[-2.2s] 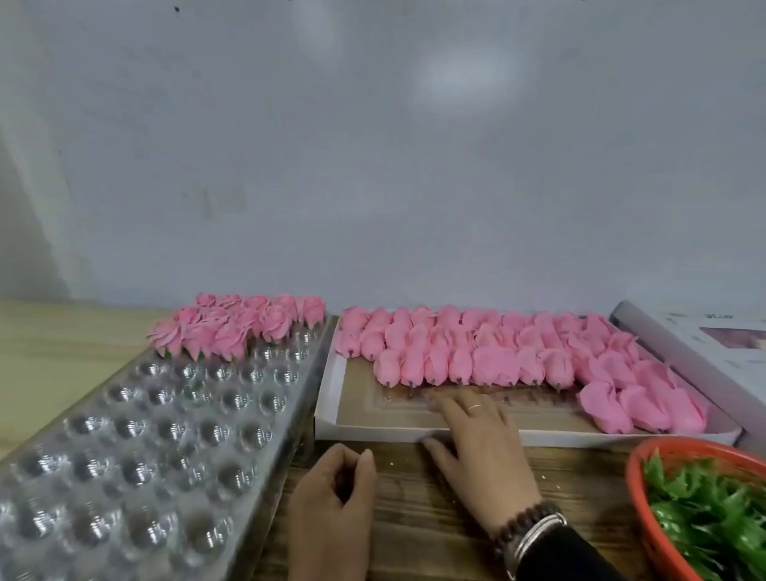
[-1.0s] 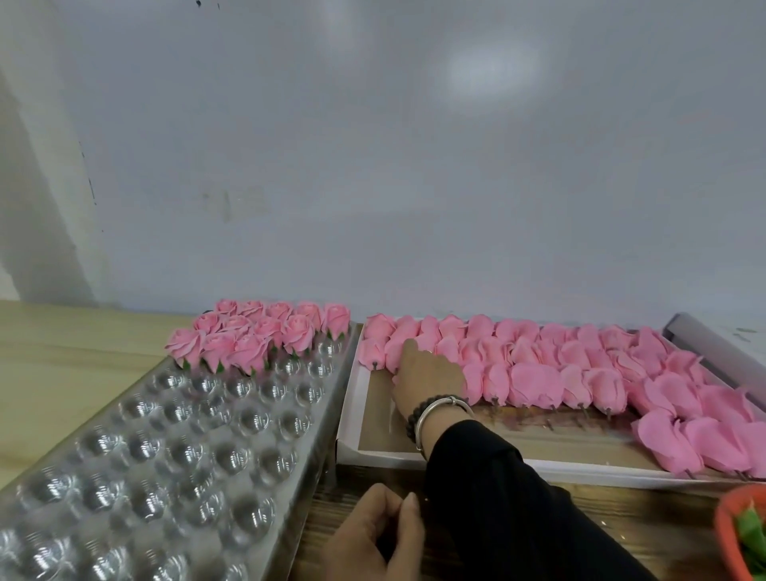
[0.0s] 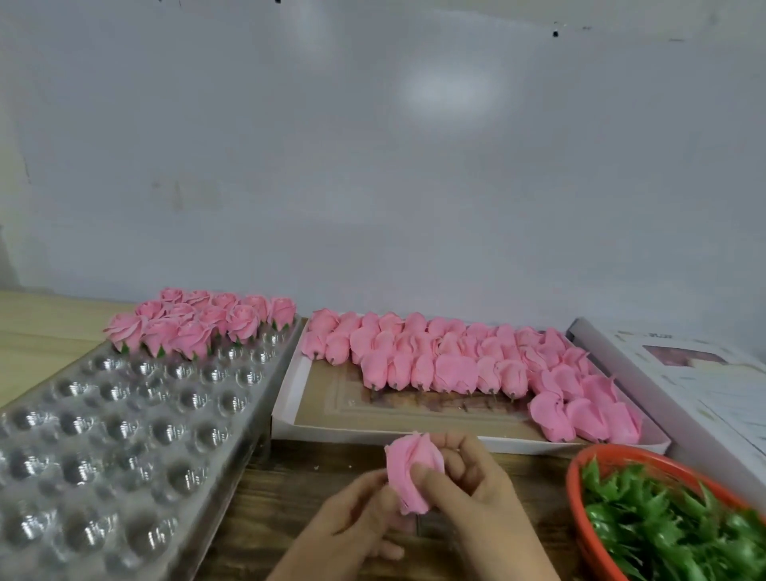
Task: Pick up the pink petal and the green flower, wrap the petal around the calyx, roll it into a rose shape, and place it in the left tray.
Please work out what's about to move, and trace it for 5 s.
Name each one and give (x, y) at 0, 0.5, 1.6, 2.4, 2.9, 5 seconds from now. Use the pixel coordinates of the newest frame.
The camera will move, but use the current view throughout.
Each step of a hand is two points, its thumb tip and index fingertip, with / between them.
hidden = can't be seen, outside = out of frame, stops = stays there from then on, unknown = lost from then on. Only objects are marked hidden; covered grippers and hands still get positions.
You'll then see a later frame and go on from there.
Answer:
pink foam rosebud: (413, 467) (441, 503) (419, 488) (410, 495) (431, 522) (450, 497)
left hand: (405, 522)/(418, 474) (480, 498)/(489, 495) (437, 468)/(459, 475) (467, 474)/(463, 480) (448, 538)/(421, 406) (475, 459)/(459, 400)
right hand: (402, 474)/(408, 451) (429, 511)/(433, 492) (407, 525)/(430, 499) (418, 509)/(415, 544) (416, 557)/(406, 488) (378, 465)/(387, 464)

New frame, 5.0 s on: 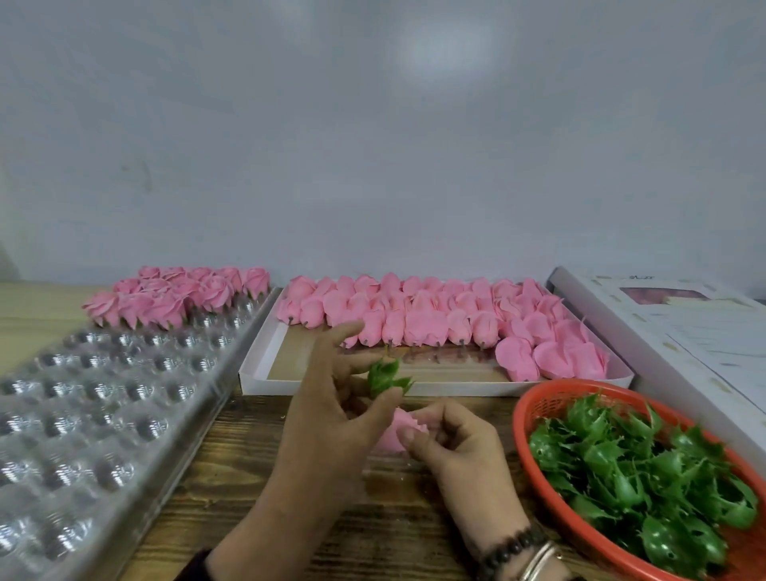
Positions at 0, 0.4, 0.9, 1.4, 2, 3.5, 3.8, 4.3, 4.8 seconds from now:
pink foam rosebud: (401, 432) (407, 406) (392, 418) (384, 420) (379, 421) (338, 428) (316, 422) (322, 420) (325, 422)
green plastic calyx: (387, 379) (352, 413) (358, 416) (353, 417) (351, 417) hidden (347, 451) (357, 443) (359, 449)
left hand: (407, 390)/(387, 336) (353, 428)/(354, 389) (368, 442)/(370, 396) (373, 444)/(375, 396) (370, 449)/(372, 399) (397, 435)/(375, 446) (358, 399)/(364, 429) (374, 399)/(386, 419) (380, 403)/(396, 417)
right hand: (337, 410)/(343, 407) (421, 422)/(423, 413) (395, 431)/(399, 418) (388, 434)/(383, 429) (383, 436)/(383, 430) (370, 429)/(362, 392) (332, 480)/(359, 424) (330, 468)/(345, 440) (331, 467)/(350, 445)

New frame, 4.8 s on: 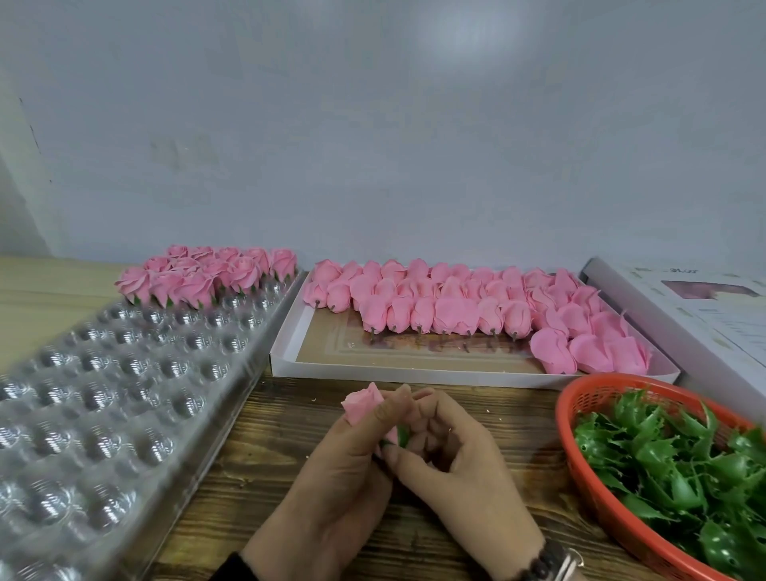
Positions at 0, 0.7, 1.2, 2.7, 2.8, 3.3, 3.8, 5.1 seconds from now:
pink foam rosebud: (365, 407) (375, 410) (407, 430) (428, 397) (424, 399) (416, 410) (411, 412) (409, 420)
green plastic calyx: (400, 436) hidden hidden (367, 406) (370, 405) (381, 412) (379, 412) (384, 425)
left hand: (424, 390)/(437, 405) (411, 423)/(400, 426) (442, 471)/(414, 344) (389, 404)/(401, 399) (410, 421)/(409, 397) (428, 449)/(428, 396) (433, 446)/(427, 393) (429, 441)/(414, 429)
right hand: (371, 453)/(391, 432) (397, 431)/(405, 390) (398, 436)/(396, 425) (429, 408)/(439, 402) (421, 408)/(436, 406) (418, 418)/(422, 414) (418, 422)/(421, 422) (412, 426)/(417, 429)

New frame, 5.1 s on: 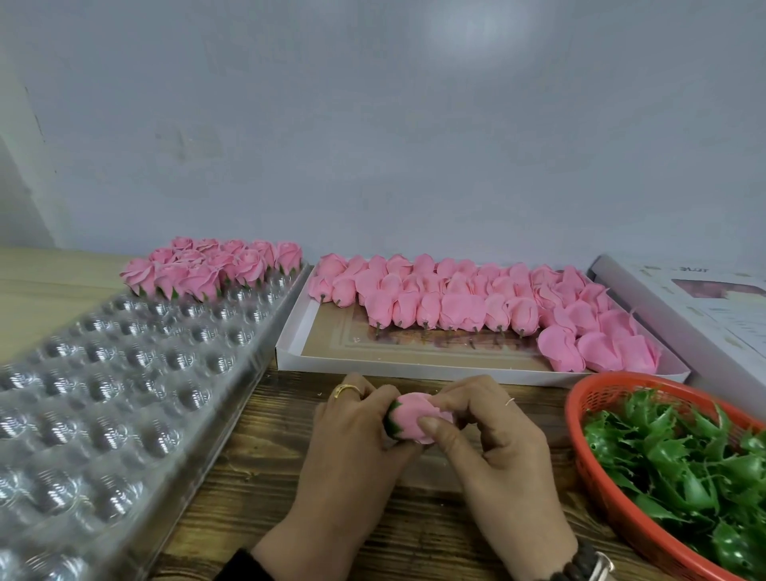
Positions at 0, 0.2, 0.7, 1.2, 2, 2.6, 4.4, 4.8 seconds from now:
pink foam rosebud: (418, 416) (409, 427) (350, 395) (375, 404) (455, 448) (425, 429) (436, 448) (433, 450)
green plastic calyx: (391, 420) (390, 422) (385, 427) (412, 435) hidden hidden hidden hidden
left hand: (437, 437)/(422, 425) (433, 430)/(415, 440) (399, 377)/(421, 379) (443, 411)/(453, 393) (458, 433)/(491, 443) (470, 445)/(463, 448) (425, 462)/(452, 440) (449, 427)/(474, 439)
right hand: (420, 422)/(426, 425) (400, 433)/(400, 435) (402, 430)/(419, 399) (380, 451)/(390, 426) (420, 401)/(388, 403) (376, 475)/(393, 364) (388, 453)/(367, 383) (415, 411)/(377, 397)

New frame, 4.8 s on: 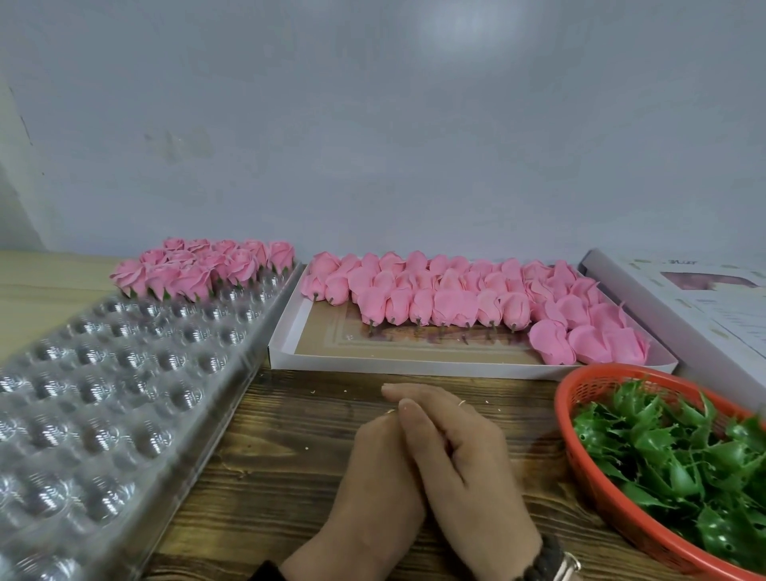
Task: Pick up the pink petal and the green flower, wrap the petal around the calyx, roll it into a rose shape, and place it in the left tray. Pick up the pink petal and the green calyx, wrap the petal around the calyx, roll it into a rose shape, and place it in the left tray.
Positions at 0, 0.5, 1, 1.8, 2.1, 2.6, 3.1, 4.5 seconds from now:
pink foam rosebud: (424, 443) (420, 445) (396, 442) (424, 406) (429, 410) (412, 395) (239, 228) (273, 271)
left hand: (440, 421)/(465, 432) (445, 478)/(454, 464) (438, 478)/(446, 462) (438, 440)/(421, 399) (438, 446)/(431, 403) (425, 416)/(414, 397) (259, 236)/(227, 225) (280, 279)/(264, 279)
right hand: (404, 405)/(368, 393) (370, 462)/(357, 383) (381, 457)/(360, 412) (418, 413)/(411, 383) (417, 416)/(415, 387) (467, 378)/(434, 356) (425, 408)/(409, 381) (437, 412)/(418, 440)

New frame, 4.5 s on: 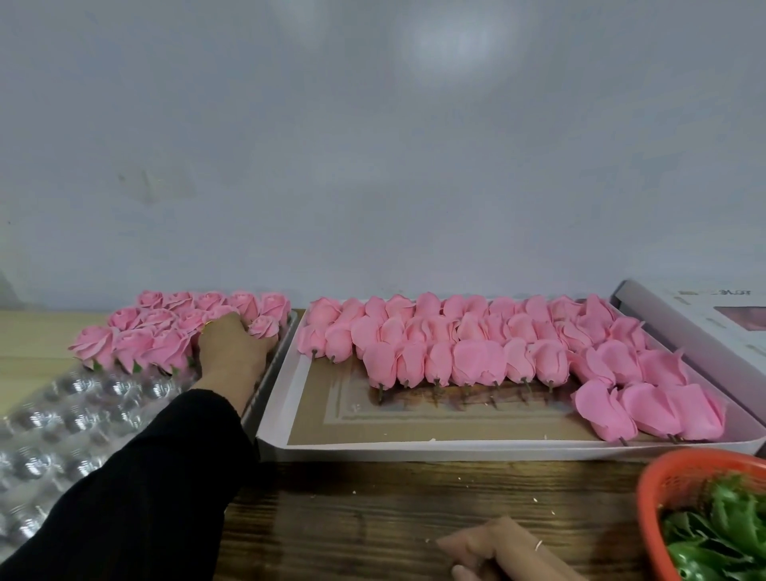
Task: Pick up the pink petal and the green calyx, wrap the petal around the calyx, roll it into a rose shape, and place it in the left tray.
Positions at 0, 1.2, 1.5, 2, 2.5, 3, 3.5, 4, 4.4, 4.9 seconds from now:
pink foam rosebud: (379, 365) (379, 370) (406, 388) outside outside outside outside outside (359, 571) (392, 579)
left hand: (273, 336)/(254, 336) (370, 354)/(358, 357) (404, 387)/(391, 393) outside/(457, 564) outside outside (454, 577)/outside outside (441, 541)/(445, 501) (448, 531)/(476, 555)
right hand: (476, 526)/(454, 573) (446, 572)/(440, 570) (451, 555)/(440, 573) outside/(431, 555) outside/(436, 534) outside/(441, 568) outside outside outside/(426, 574) outside

